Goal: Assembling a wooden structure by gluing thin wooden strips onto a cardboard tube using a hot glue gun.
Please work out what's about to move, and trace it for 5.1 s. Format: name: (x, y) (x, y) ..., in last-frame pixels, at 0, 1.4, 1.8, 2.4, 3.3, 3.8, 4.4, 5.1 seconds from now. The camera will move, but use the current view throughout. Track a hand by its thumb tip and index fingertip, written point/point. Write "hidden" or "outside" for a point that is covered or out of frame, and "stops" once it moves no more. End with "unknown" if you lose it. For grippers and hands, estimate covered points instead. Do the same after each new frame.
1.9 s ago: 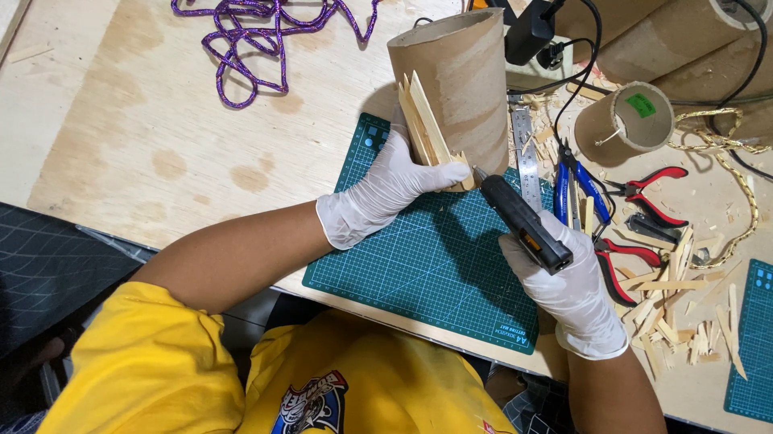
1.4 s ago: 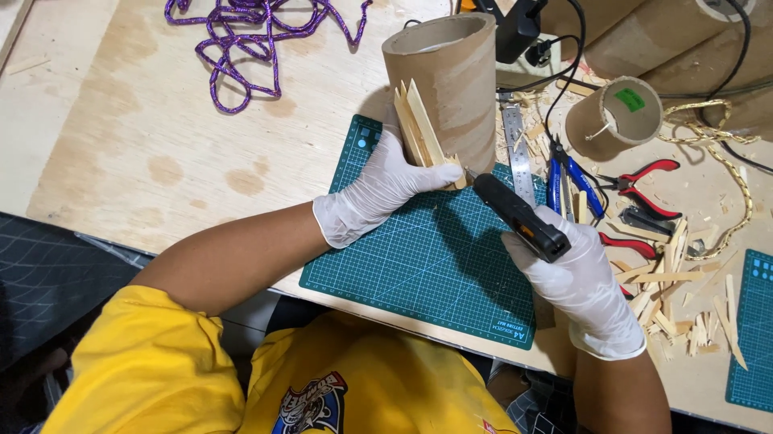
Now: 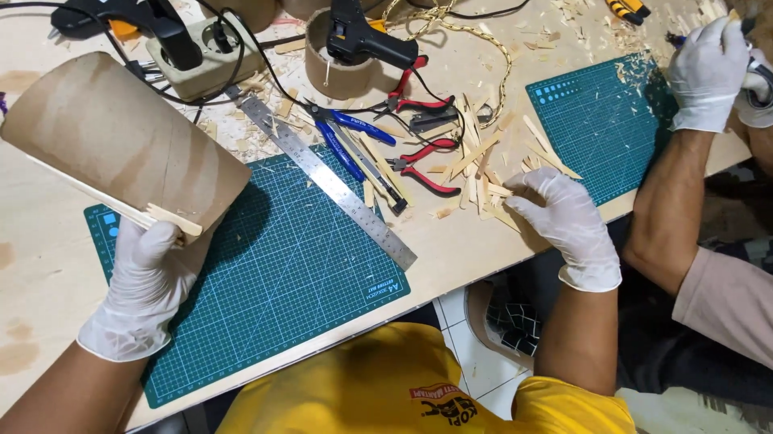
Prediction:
large cardboard tube with wooden strips: (127, 147) (146, 153) (148, 152) (135, 153) (135, 152) (133, 151) (148, 147) (179, 144)
short pointed wooden strip: (500, 190) (218, 205) (212, 206) (212, 201) (203, 202) (196, 199) (190, 208) (208, 211)
left hand: (173, 222)/(170, 154) (223, 218)/(144, 166) (226, 218)/(141, 162) (221, 215)/(129, 161) (227, 218)/(128, 161) (218, 212)/(124, 160) (212, 210)/(142, 161) (203, 224)/(136, 162)
right hand: (508, 200)/(508, 186) (234, 220)/(227, 195) (230, 216)/(224, 202) (223, 210)/(224, 198) (216, 209)/(220, 203) (224, 206)/(196, 206) (223, 207)/(190, 203) (240, 218)/(207, 206)

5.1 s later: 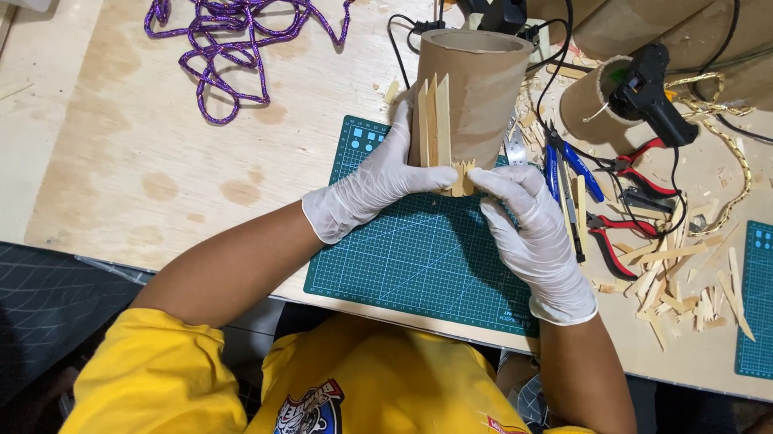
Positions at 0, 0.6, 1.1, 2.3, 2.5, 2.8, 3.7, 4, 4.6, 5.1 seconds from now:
large cardboard tube with wooden strips: (469, 108) (469, 107) (457, 96) (456, 97) (453, 97) (456, 99) (456, 103) (453, 104) (455, 107) (479, 104)
left hand: (451, 182)/(412, 101) (460, 185)/(421, 68) (468, 190)/(437, 88) (472, 193)/(426, 86) (474, 190)/(421, 84) (478, 189)/(425, 87) (456, 174)/(413, 84) (461, 185)/(415, 87) (466, 184)/(423, 85) (460, 174)/(432, 70)
right hand: (487, 195)/(478, 173) (494, 208)/(466, 181) (468, 184)/(480, 175) (475, 182)/(489, 173) (475, 179)/(486, 171) (474, 180)/(486, 172) (477, 182)/(501, 141) (475, 183)/(497, 140) (475, 189)/(498, 143) (499, 177)/(518, 134)

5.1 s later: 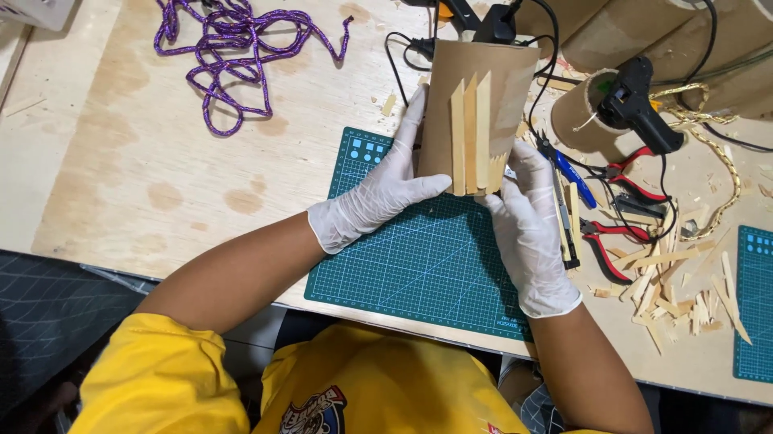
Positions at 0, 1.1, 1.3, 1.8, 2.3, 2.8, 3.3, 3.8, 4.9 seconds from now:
large cardboard tube with wooden strips: (475, 116) (469, 116) (465, 116) (459, 116) (461, 117) (460, 118) (450, 108) (449, 116) (445, 121)
black hot glue gun: (635, 104) (635, 104) (635, 104) (635, 104) (635, 104) (635, 104) (635, 104) (645, 98) (529, 214)
left hand: (458, 182)/(430, 84) (464, 198)/(427, 86) (463, 201)/(424, 94) (461, 205)/(426, 111) (466, 197)/(429, 110) (465, 192)/(426, 113) (447, 179)/(443, 109) (444, 195)/(434, 118) (451, 174)/(442, 118)
right hand: (495, 184)/(513, 144) (476, 189)/(508, 138) (468, 193)/(504, 143) (458, 193)/(502, 145) (461, 193)/(503, 146) (467, 193)/(504, 145) (641, 150)/(632, 114) (660, 148)/(673, 92) (526, 244)/(511, 190)

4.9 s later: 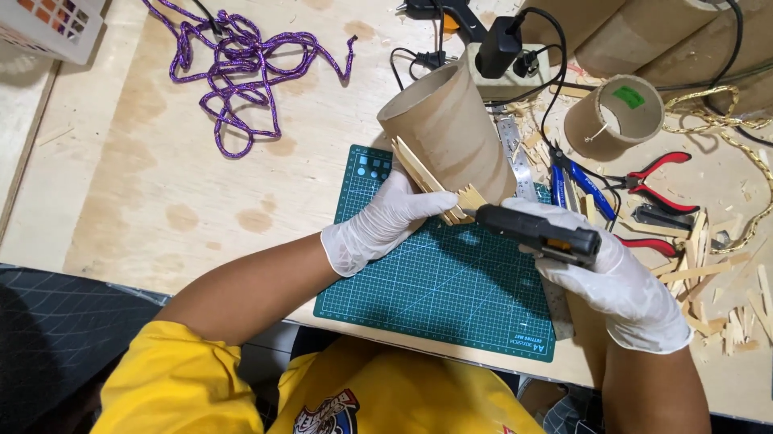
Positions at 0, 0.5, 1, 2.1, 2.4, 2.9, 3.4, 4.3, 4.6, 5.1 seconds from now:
large cardboard tube with wooden strips: (448, 141) (447, 138) (441, 136) (442, 137) (445, 137) (468, 161) (463, 173) (456, 151) stops
black hot glue gun: (539, 234) (536, 228) (533, 228) (520, 222) (537, 210) (622, 196) (584, 207) (567, 207) (560, 204) (550, 199)
left hand: (455, 195)/(447, 136) (447, 187)/(436, 134) (449, 179)/(435, 129) (457, 190)/(434, 139) (461, 187)/(433, 133) (471, 202)/(442, 142) (418, 283)/(415, 276) (455, 177)/(454, 178) (457, 179)/(455, 177) (449, 178)/(449, 177)
right hand: (536, 265)/(519, 209) (532, 263)/(515, 195) (536, 267)/(508, 217) (530, 261)/(501, 217) (539, 252)/(512, 207) (588, 239)/(579, 165) (553, 245)/(545, 173) (566, 250)/(541, 234) (560, 243)/(533, 216) (556, 242)/(530, 210)

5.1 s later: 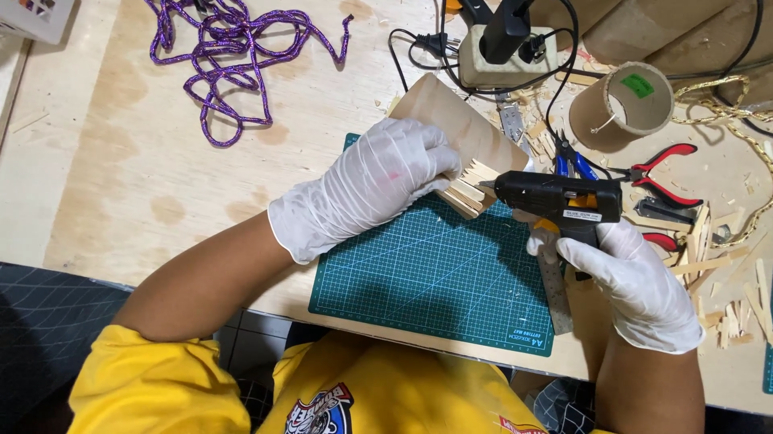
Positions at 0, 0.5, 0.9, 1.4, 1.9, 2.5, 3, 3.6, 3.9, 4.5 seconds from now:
black hot glue gun: (560, 200) (553, 203) (547, 205) (544, 206) (538, 206) (540, 198) (547, 195) (558, 202) (660, 209) outside
left hand: (452, 174)/(452, 172) (440, 165)/(443, 180) (435, 166)/(442, 180) (428, 172)/(435, 185) (430, 175)/(433, 182) (434, 169)/(435, 180) (441, 167)/(446, 174) (452, 170)/(454, 168) (458, 171)/(453, 165) (468, 163)/(482, 135)
right hand: (561, 242)/(534, 207) (551, 243)/(526, 204) (548, 246)/(522, 207) (543, 246)/(511, 215) (546, 250)/(521, 204) (552, 240)/(533, 192) (564, 246)/(547, 203) (614, 204)/(548, 223) (652, 254)/(651, 203) (742, 255)/(746, 185)

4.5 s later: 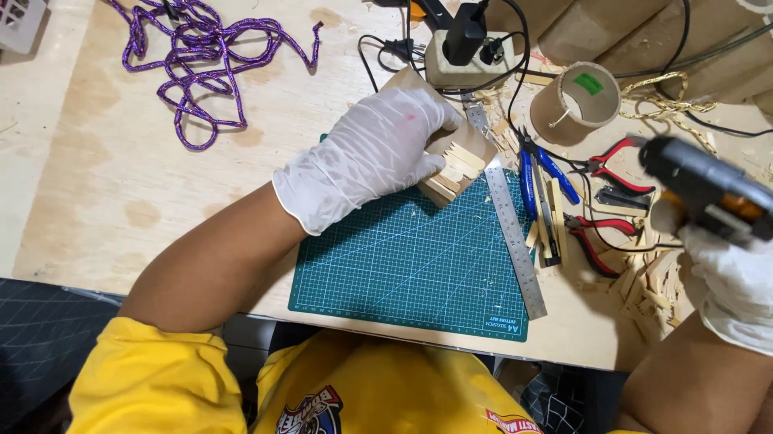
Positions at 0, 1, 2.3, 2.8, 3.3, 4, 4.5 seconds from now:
black hot glue gun: (710, 190) (743, 238) (613, 99) stops
thin wooden sliver: hidden hidden hidden hidden (506, 176) (485, 180) (505, 214)
right hand: (686, 225)/(686, 163) (690, 242)/(701, 213) (545, 191)/(542, 175) (502, 142)/(505, 136) (522, 188)/(522, 174) (507, 192)/(504, 176) (521, 214)/(518, 209)

